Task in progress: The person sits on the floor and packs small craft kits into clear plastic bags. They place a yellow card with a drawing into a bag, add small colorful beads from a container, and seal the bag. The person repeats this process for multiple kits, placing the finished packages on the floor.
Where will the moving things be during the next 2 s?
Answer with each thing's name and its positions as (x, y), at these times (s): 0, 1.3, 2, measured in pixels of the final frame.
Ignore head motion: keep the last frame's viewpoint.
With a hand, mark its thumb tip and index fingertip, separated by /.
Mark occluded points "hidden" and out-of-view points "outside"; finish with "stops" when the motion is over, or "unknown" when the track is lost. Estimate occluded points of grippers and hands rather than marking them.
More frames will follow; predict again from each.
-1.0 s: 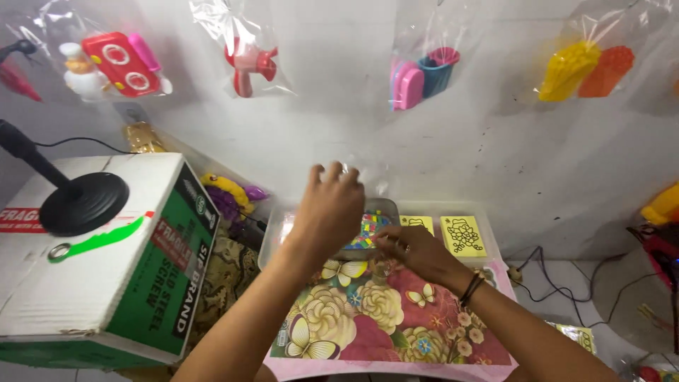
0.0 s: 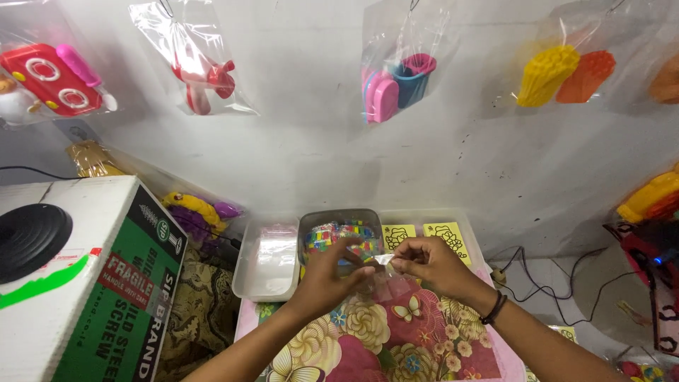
small clear plastic bag: (389, 277) (384, 270) (374, 281)
left hand: (370, 272)/(361, 244) (365, 285)/(363, 287) (351, 278)/(353, 267)
right hand: (395, 266)/(394, 267) (391, 293)/(368, 283) (384, 279)/(368, 300)

